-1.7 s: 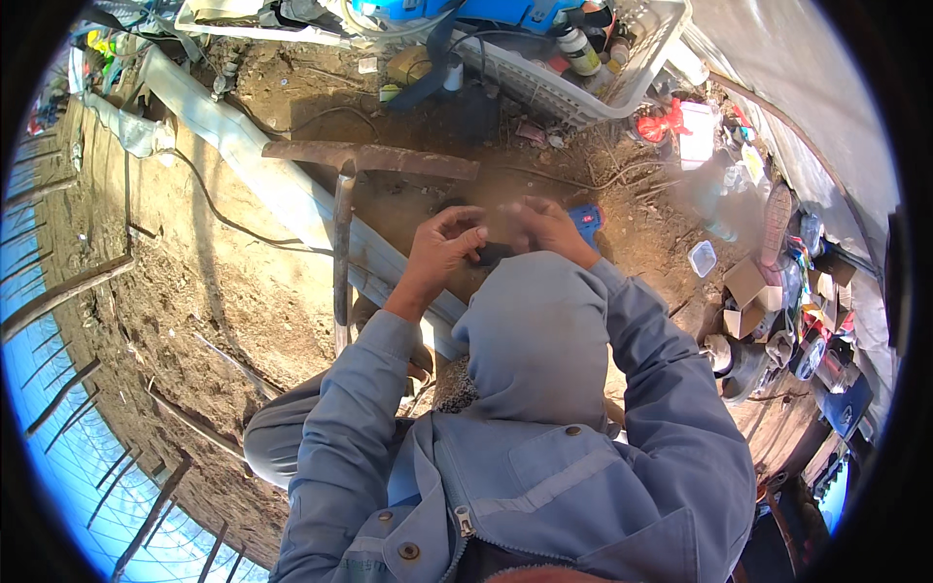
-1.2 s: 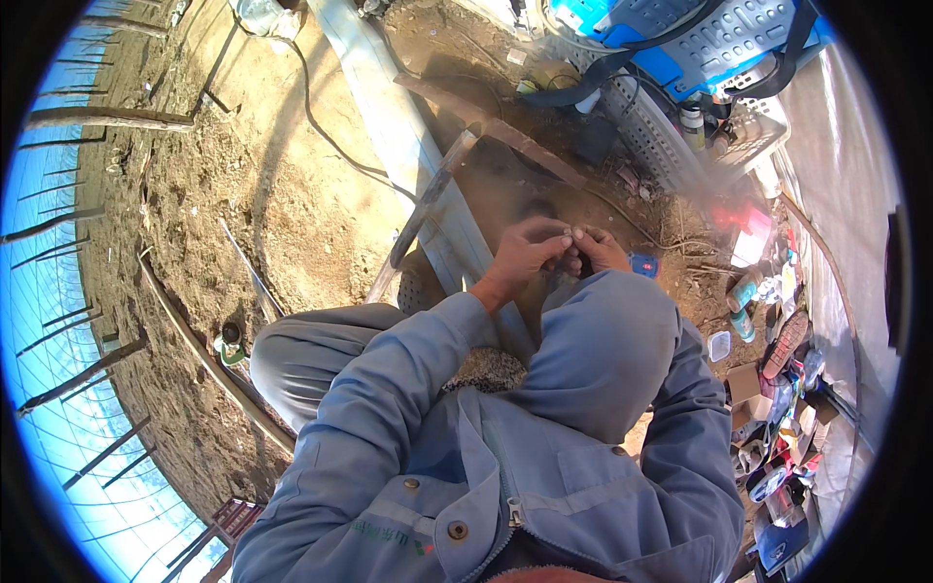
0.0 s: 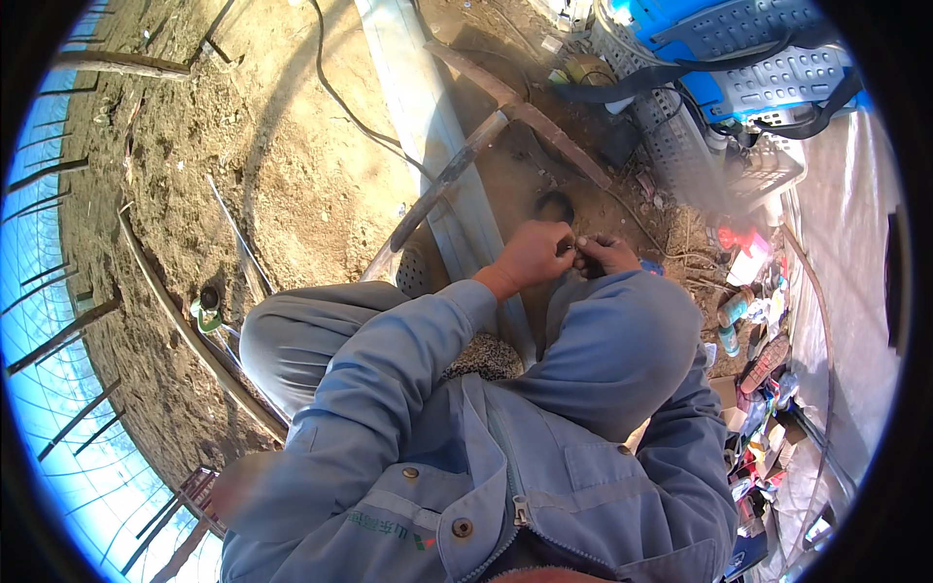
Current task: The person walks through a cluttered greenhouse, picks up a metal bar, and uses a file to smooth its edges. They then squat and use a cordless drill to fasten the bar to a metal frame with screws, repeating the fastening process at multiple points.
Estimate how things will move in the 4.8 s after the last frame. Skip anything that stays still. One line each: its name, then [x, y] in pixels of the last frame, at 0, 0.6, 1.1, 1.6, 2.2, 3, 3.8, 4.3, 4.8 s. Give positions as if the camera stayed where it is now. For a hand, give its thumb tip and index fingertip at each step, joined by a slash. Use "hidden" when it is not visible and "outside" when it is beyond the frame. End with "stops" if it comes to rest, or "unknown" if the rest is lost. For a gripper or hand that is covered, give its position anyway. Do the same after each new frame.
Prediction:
blue cordless drill: [652, 268] [652, 268] [652, 268] [652, 268] [652, 268] [652, 268] [640, 269] [730, 269] [766, 316]
small metal screw: [576, 245] [576, 243] [577, 246] [576, 243] [574, 245] [582, 253] hidden hidden [616, 244]
left hand: [571, 251]/[568, 242] [572, 253]/[568, 244] [572, 251]/[567, 244] [573, 253]/[566, 243] [573, 251]/[565, 243] [576, 256]/[582, 243] [520, 207]/[517, 205] [551, 188]/[547, 176] [550, 253]/[553, 212]
right hand: [579, 245]/[575, 245] [581, 244]/[575, 240] [583, 239]/[579, 240] [580, 247]/[578, 243] [579, 245]/[578, 240] [578, 247]/[578, 259] [616, 273]/[627, 270] [692, 277]/[699, 261] [692, 301]/[719, 242]

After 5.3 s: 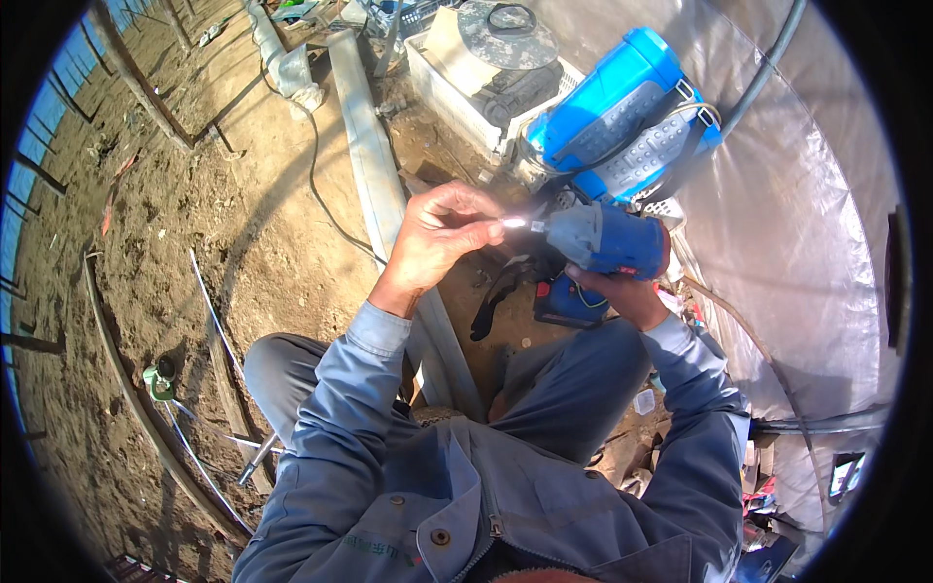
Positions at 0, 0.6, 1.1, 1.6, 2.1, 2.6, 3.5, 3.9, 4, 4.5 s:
blue cordless drill: [605, 248] [542, 257] [541, 224] [581, 210] [555, 238] [542, 241] [558, 241] [563, 217] [566, 217] [559, 222]
rusty hoe with metal bar handle: [399, 282] [399, 282] [414, 276] [396, 226] [424, 242] [441, 260] [433, 266] [421, 273] [423, 279] [415, 296]
small metal screw: [509, 223] [466, 228] [481, 192] [488, 199] [495, 207] [488, 232] hidden hidden hidden hidden
left hand: [497, 230]/[493, 214] [439, 243]/[450, 201] [398, 314]/[383, 306] [371, 270]/[364, 268] [398, 276]/[383, 268] [409, 284]/[401, 269] [397, 298]/[388, 284] [394, 308]/[383, 299] [400, 306]/[393, 293] [444, 360]/[450, 351]
right hand: [569, 273]/[573, 240] [520, 279]/[515, 268] [524, 245]/[517, 235] [558, 218]/[552, 205] [535, 257]/[533, 248] [530, 265]/[537, 254] [544, 261]/[552, 250] [545, 237]/[554, 227] [548, 236]/[561, 221] [541, 245]/[550, 233]

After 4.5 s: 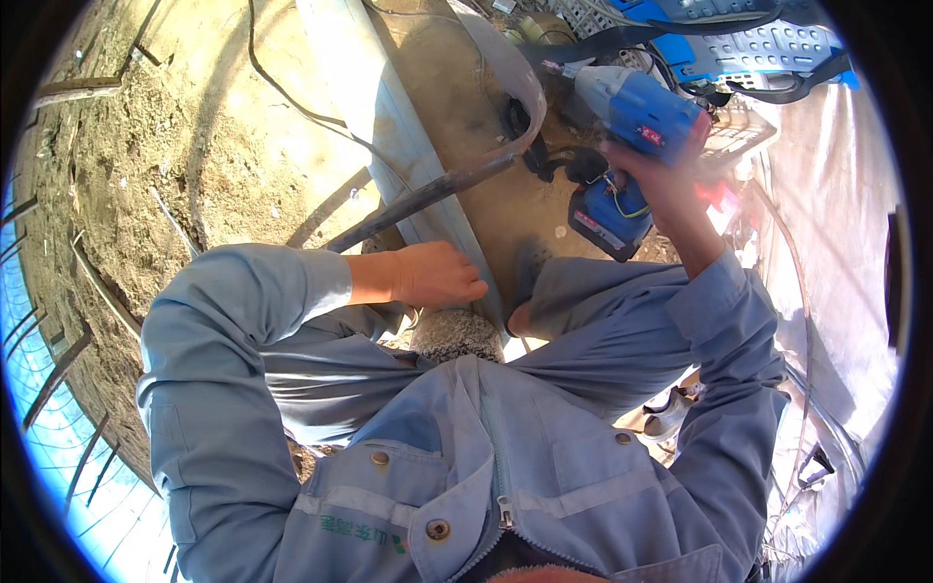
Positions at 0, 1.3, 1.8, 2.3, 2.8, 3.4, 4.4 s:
blue cordless drill: [641, 127] [712, 174] [714, 180] [713, 237] [660, 282] [643, 268] [561, 233]
left hand: [455, 286]/[463, 275] [487, 174]/[480, 168] [498, 173]/[491, 163] [543, 213]/[537, 214] [528, 223]/[524, 221] [522, 218]/[540, 204] [479, 181]/[491, 179]
right hand: [605, 154]/[619, 133] [672, 183]/[676, 168] [666, 192]/[672, 167] [663, 240]/[669, 235] [618, 295]/[629, 270] [603, 288]/[611, 266] [542, 260]/[553, 236]

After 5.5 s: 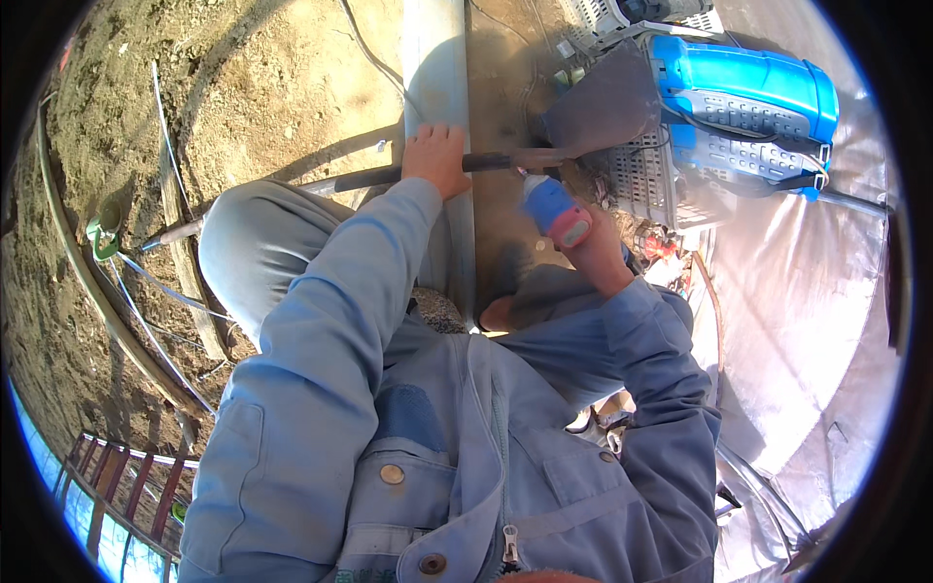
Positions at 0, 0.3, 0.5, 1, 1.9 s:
blue cordless drill: [554, 208] [566, 215] [590, 211] stops
rusty hoe with metal bar handle: [445, 166] [454, 168] [474, 172] [473, 173] hidden
left hand: [462, 162]/[450, 150] [435, 182]/[432, 179] [451, 185]/[450, 183] [457, 189]/[453, 183] unknown
right hand: [545, 237]/[561, 212] [564, 239]/[577, 210] [583, 237]/[596, 215] stops

